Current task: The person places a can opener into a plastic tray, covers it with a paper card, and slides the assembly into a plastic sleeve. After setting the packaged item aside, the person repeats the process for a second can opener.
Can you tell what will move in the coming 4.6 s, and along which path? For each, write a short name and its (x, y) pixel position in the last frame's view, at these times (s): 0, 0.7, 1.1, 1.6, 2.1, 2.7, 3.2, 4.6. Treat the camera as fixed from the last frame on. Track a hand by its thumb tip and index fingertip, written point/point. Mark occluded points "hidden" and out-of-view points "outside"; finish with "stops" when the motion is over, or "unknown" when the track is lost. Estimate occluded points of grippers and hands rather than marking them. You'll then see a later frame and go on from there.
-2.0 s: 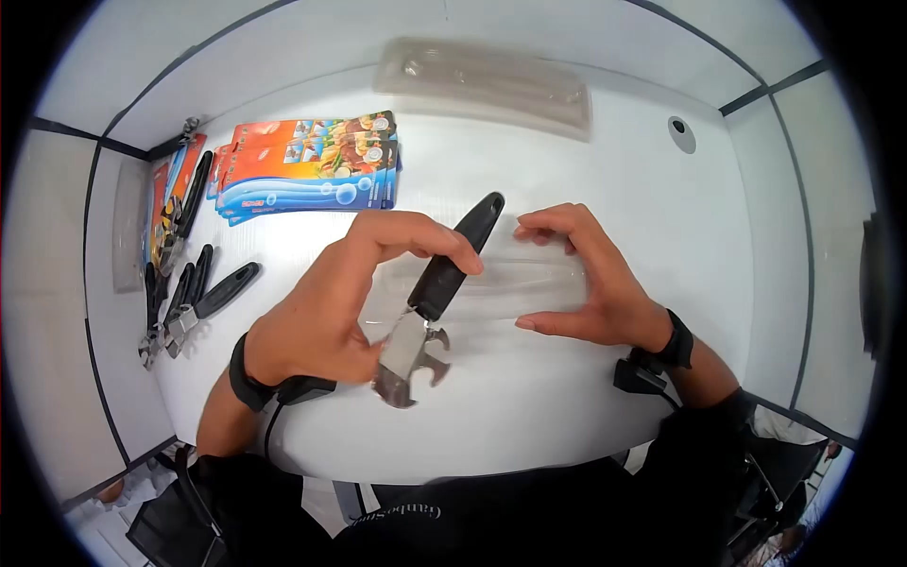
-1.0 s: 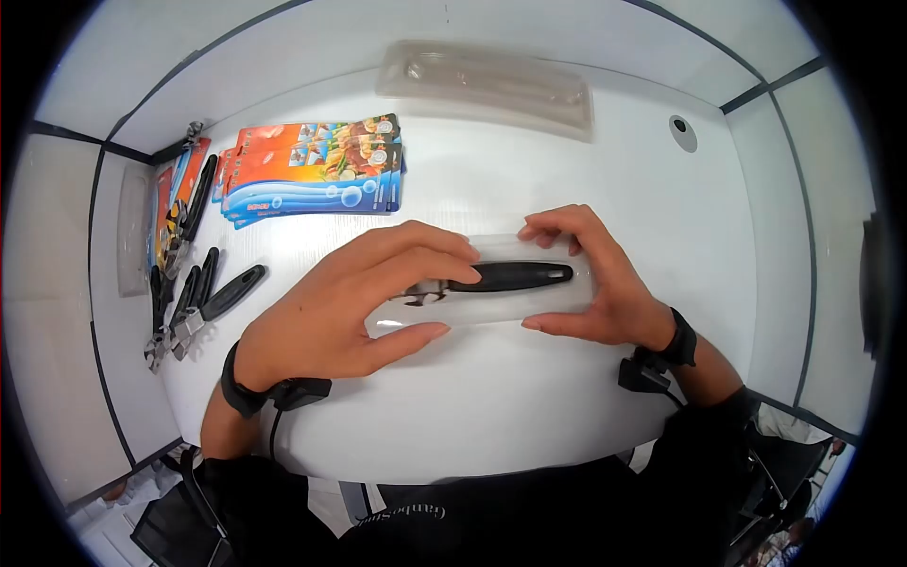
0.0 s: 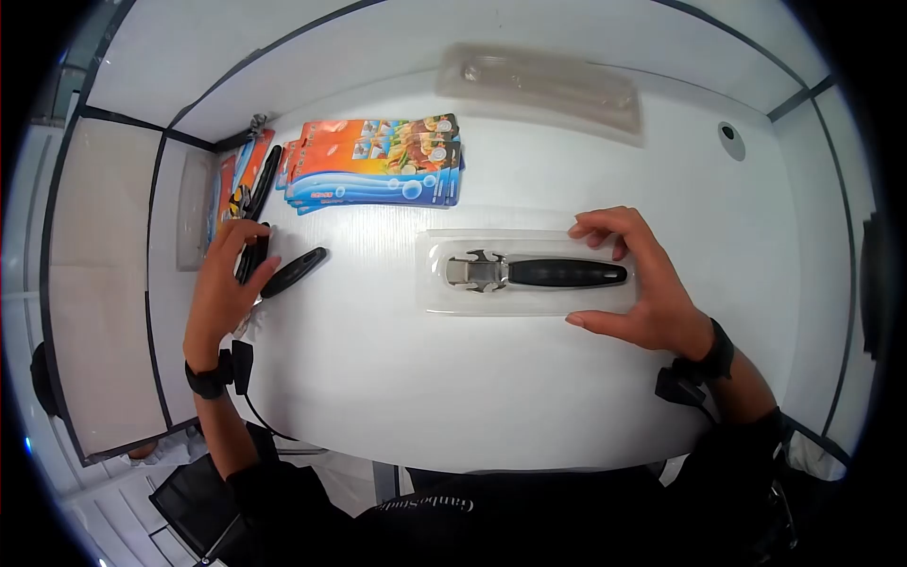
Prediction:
black-handled can opener: (533, 271) (533, 271) (533, 271) (584, 261) (583, 271) (581, 267) hidden (629, 292)
clear plastic blister tray: (527, 272) (541, 277) (539, 280) (575, 260) (573, 267) (574, 263) hidden (563, 292)
colorful printed backing card: (374, 163) (383, 157) (364, 134) (396, 246) (389, 256) (382, 246) (425, 263) (521, 289)
left hand: (273, 265)/(261, 233) (383, 198)/(388, 151) (315, 133)/(321, 104) (413, 321)/(427, 201) (415, 307)/(444, 211) (401, 291)/(443, 204) (463, 334)/(474, 217) (454, 304)/(477, 247)
right hand: (580, 318)/(582, 225) (580, 319)/(585, 227) (582, 316)/(588, 224) (625, 308)/(633, 213) (624, 313)/(628, 221) (626, 313)/(628, 223) unknown

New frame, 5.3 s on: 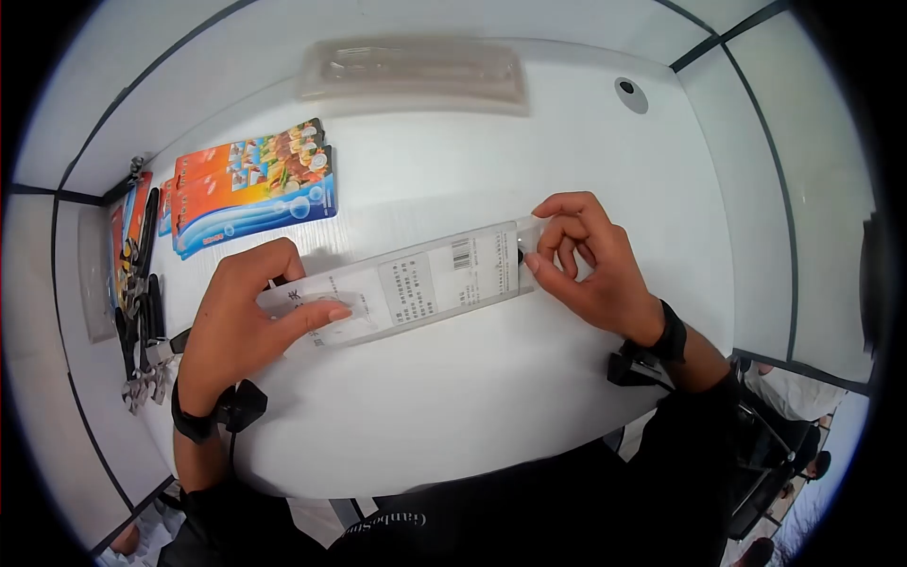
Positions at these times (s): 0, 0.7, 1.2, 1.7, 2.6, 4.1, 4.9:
clear plastic blister tray: (425, 281) (438, 298) (447, 248) (683, 131) (694, 118) stops
colorful printed backing card: (400, 286) (421, 301) (440, 248) (684, 128) (694, 118) stops
black-handled can opener: (179, 343) (179, 343) (179, 343) (179, 343) (306, 319) (308, 338) (238, 295)
clear plastic blister tray: hidden hidden hidden hidden hidden (467, 259) (461, 314)
left hand: (339, 313)/(282, 297) (358, 329)/(291, 311) (338, 282)/(298, 248) (179, 341)/(166, 323) (311, 336)/(308, 311) (309, 356)/(310, 327) (228, 333)/(226, 308)
right hand: (535, 263)/(538, 218) (529, 282)/(514, 241) (558, 232)/(554, 221) (711, 186)/(704, 170) (509, 92)/(499, 39) (519, 289)/(512, 213) (510, 331)/(494, 270)

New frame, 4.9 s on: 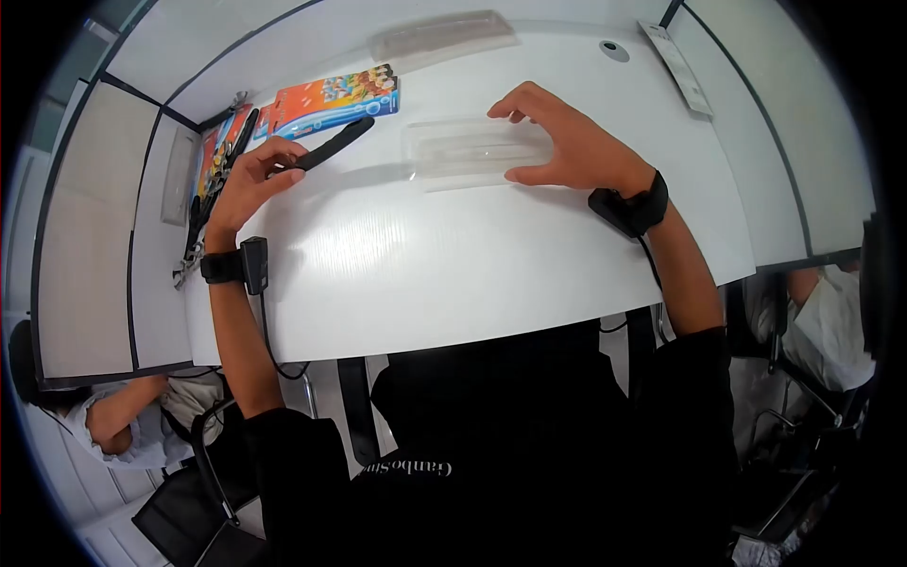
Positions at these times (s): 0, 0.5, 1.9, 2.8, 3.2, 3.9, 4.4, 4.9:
black-handled can opener: (317, 155) (428, 171) (468, 173) (450, 124) (462, 111) (464, 126) stops
clear plastic blister tray: (479, 155) (449, 174) (459, 176) (453, 132) (459, 112) (462, 124) stops
colorful printed backing card: (335, 102) (335, 102) (335, 102) (335, 102) (336, 102) (325, 110) (319, 134) (343, 165)
left hand: (302, 177)/(306, 160) (403, 200)/(402, 145) (387, 175)/(393, 152) (369, 134)/(374, 131) (342, 98)/(340, 80) (333, 125)/(323, 83) (321, 129)/(319, 97) (337, 167)/(369, 121)
right hand: (518, 172)/(498, 119) (500, 194)/(476, 137) (492, 201)/(473, 133) (518, 97)/(502, 103) (531, 92)/(518, 100) (533, 96)/(513, 104) (535, 92)/(512, 102) (539, 88)/(516, 100)

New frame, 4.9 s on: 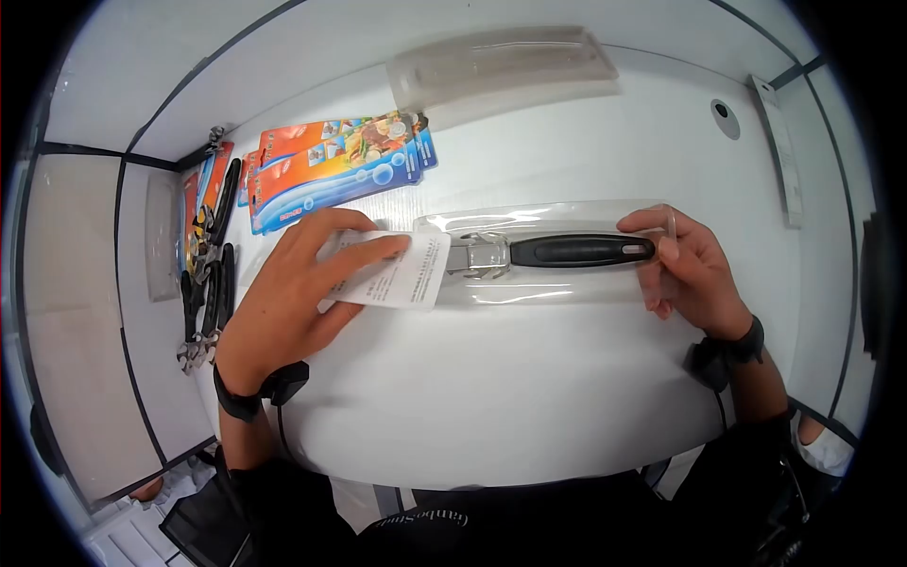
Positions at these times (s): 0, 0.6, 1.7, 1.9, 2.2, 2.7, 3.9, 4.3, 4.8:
black-handled can opener: (546, 252) (544, 254) (544, 250) (545, 249) (546, 247) (546, 254) (540, 256) (542, 250) (552, 212)
clear plastic blister tray: (541, 255) (542, 255) (543, 252) (542, 253) (543, 253) (543, 259) (537, 259) (536, 259) (549, 222)
colorful printed backing card: (361, 269) (351, 255) (334, 249) (329, 247) (319, 243) (316, 252) (333, 264) (359, 263) (350, 214)
colorful printed backing card: (333, 173) (333, 173) (324, 146) (321, 144) (331, 154) stops
left hand: (355, 304)/(397, 244) (392, 313)/(398, 225) (375, 301)/(376, 212) (363, 297)/(373, 213) (356, 295)/(368, 216) (354, 298)/(368, 231) (394, 314)/(378, 218) (412, 324)/(383, 213) (227, 196)/(240, 184)
right hand: (663, 236)/(620, 227) (659, 245)/(619, 234) (666, 241)/(624, 231) (667, 242)/(624, 230) (670, 239)/(625, 230) (670, 239)/(626, 233) (662, 253)/(621, 243) (662, 247)/(622, 236) (676, 225)/(634, 204)

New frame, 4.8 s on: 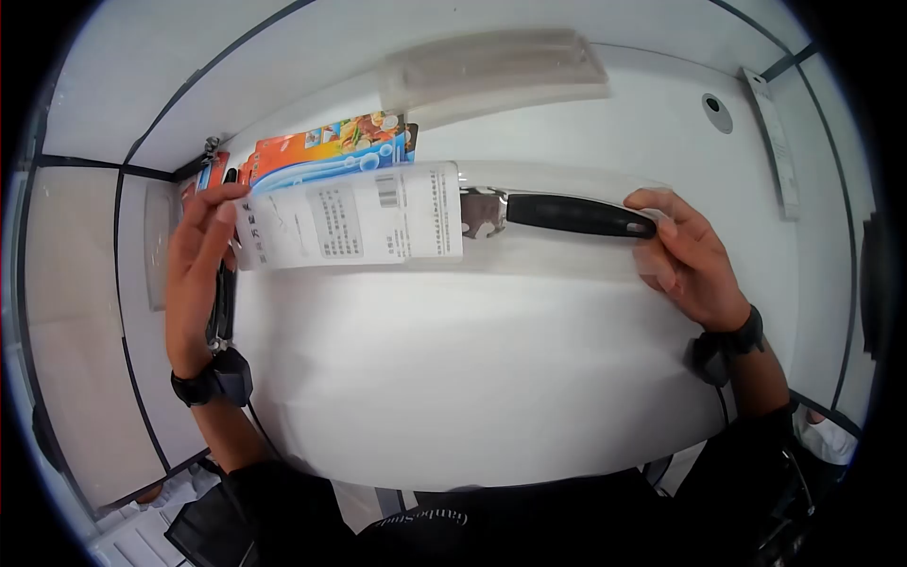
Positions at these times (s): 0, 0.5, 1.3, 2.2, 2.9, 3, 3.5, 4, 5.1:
black-handled can opener: (541, 211) (602, 248) (610, 267) hidden hidden hidden hidden hidden hidden
clear plastic blister tray: (539, 221) (518, 253) (503, 266) (516, 288) (559, 232) (621, 180) (746, 140) (755, 138) (755, 139)
colorful printed backing card: (344, 220) (437, 254) (465, 267) (508, 289) (559, 232) (621, 180) (746, 137) (755, 135) (754, 136)
left hand: (224, 205)/(236, 193) (314, 246)/(311, 201) (331, 262)/(312, 215) (400, 299)/(402, 273) (361, 246)/(387, 244) (360, 244)/(385, 244) (376, 263)/(390, 267) (377, 266)/(390, 271) (311, 229)/(302, 191)
right hand: (665, 219)/(622, 200) (650, 251)/(612, 231) (628, 280)/(601, 243) (622, 290)/(590, 242) (675, 216)/(649, 226) (719, 206)/(695, 209) (775, 215)/(768, 197) (776, 216)/(767, 195) (656, 230)/(647, 222)

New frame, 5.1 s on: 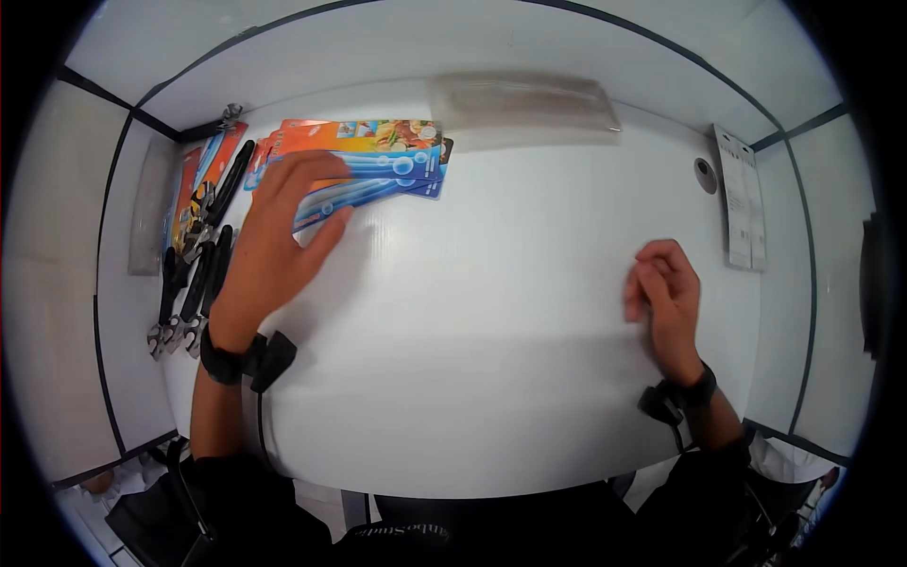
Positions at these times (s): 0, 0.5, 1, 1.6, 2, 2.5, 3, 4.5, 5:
colorful printed backing card: (351, 153) (369, 176) (415, 239) (432, 286) (441, 294) (436, 290) (471, 353) stops
clear plastic blister tray: (524, 105) (524, 105) (522, 120) (502, 137) (513, 115) (585, 65) (510, 251) stops
black-handled can opener: (220, 196) (220, 196) (220, 196) (220, 196) (220, 196) (220, 196) (220, 196) (249, 155) (187, 145)
left hand: (342, 215)/(344, 175) (322, 212)/(331, 174) (384, 285)/(403, 249) (411, 324)/(430, 262) (423, 325)/(441, 276) (419, 330)/(437, 269) (448, 383)/(462, 319) (228, 156)/(243, 144) (172, 144)/(204, 141)
right hand: (645, 264)/(638, 257) (610, 148)/(607, 120) (610, 160)/(607, 136) (607, 151)/(607, 138) (605, 137)/(604, 144) (669, 142)/(652, 153) (616, 246)/(622, 264) (616, 245)/(618, 257) (616, 244)/(616, 256)

